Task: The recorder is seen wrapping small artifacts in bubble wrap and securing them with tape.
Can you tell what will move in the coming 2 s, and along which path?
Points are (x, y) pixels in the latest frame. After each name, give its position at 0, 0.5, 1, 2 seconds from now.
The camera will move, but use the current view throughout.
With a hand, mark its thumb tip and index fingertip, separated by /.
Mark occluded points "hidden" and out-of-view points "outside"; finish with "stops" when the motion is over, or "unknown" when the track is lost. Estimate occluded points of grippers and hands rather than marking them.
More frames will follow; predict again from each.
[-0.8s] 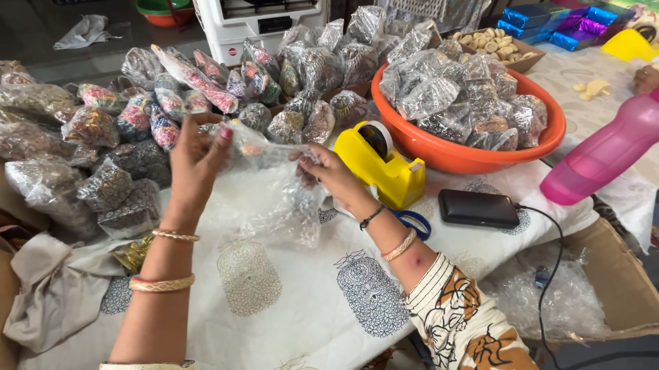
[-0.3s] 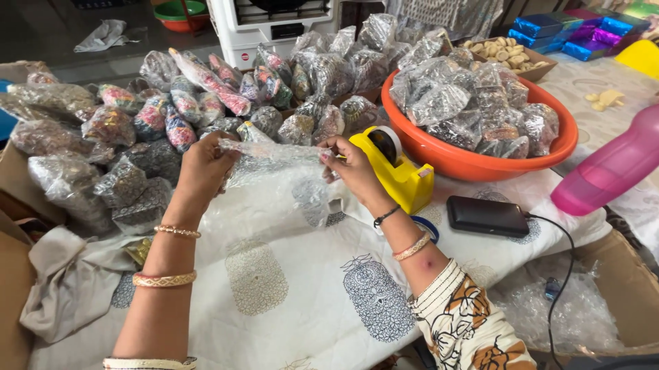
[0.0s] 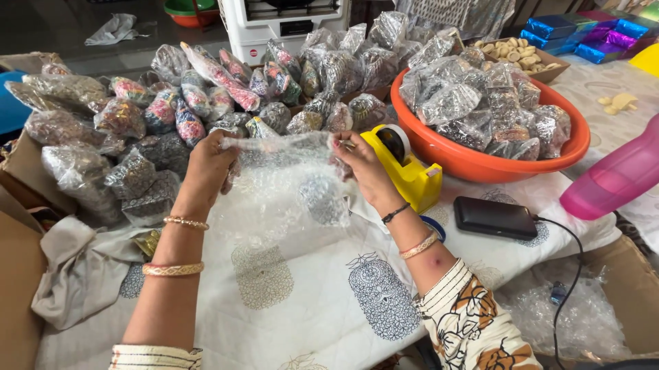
clear bubble wrap sheet: (283, 183) (285, 183) (283, 198) (286, 203)
left hand: (239, 151)/(241, 143) (231, 163)/(232, 150) (229, 158)/(227, 150) (283, 202)/(284, 187)
right hand: (334, 149)/(332, 144) (333, 159)/(330, 145) (325, 171)/(326, 166) (325, 174)/(331, 166)

